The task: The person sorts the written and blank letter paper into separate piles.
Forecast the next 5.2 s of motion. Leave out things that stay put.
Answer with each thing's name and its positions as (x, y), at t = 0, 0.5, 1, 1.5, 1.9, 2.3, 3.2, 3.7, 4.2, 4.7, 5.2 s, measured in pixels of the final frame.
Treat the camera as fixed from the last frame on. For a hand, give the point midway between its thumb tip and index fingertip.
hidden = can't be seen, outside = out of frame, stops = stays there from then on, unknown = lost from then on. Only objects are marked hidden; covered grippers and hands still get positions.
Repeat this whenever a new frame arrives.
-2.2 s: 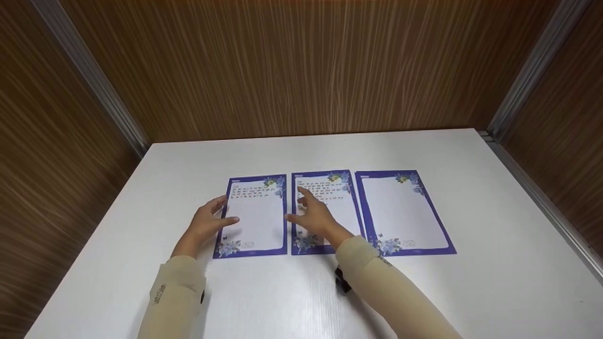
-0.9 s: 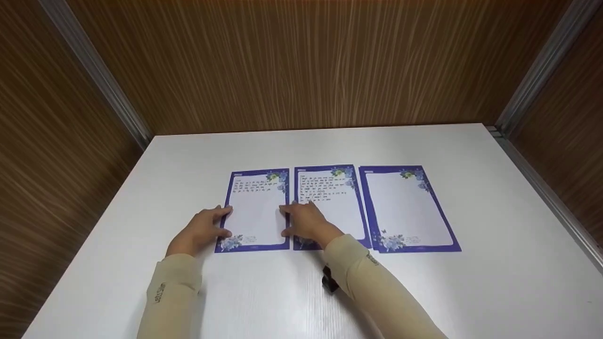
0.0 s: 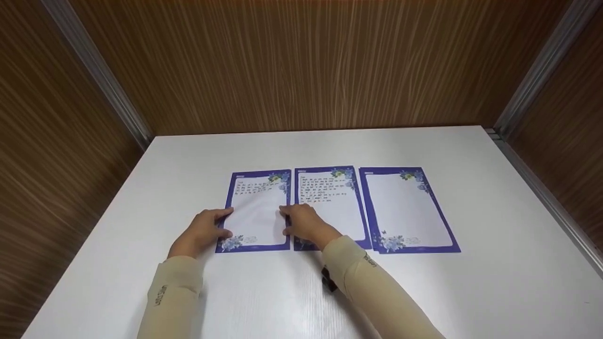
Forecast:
written letter paper with purple floral border: (256, 209) (256, 210) (254, 206) (260, 200) (273, 197) (289, 195) (318, 198) (327, 202) (328, 206) stops
left hand: (238, 218) (231, 213) (226, 205) (234, 202) (247, 198) (262, 197) (290, 198) (298, 201) (298, 205) (298, 206) (293, 199)
right hand: (286, 218) (288, 214) (290, 204) (298, 198) (310, 195) (327, 194) (355, 197) (362, 201) (366, 204) (370, 202) (365, 187)

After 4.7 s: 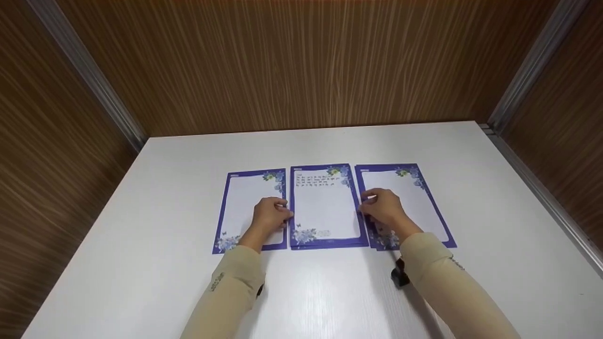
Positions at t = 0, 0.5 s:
right hand: (366, 199) (361, 185)

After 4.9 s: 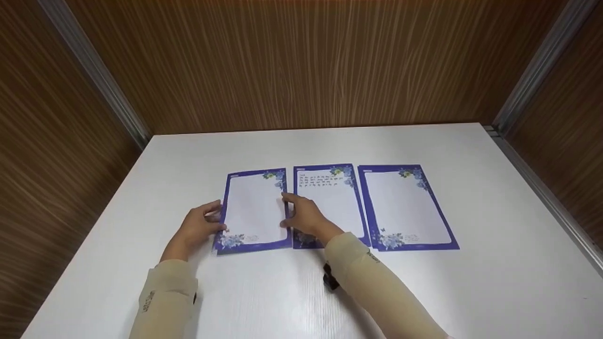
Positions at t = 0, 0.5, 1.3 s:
blank letter paper with purple floral border: (255, 208) (258, 198) (279, 192)
left hand: (229, 212) (229, 207) (252, 200)
right hand: (287, 206) (295, 197) (316, 191)

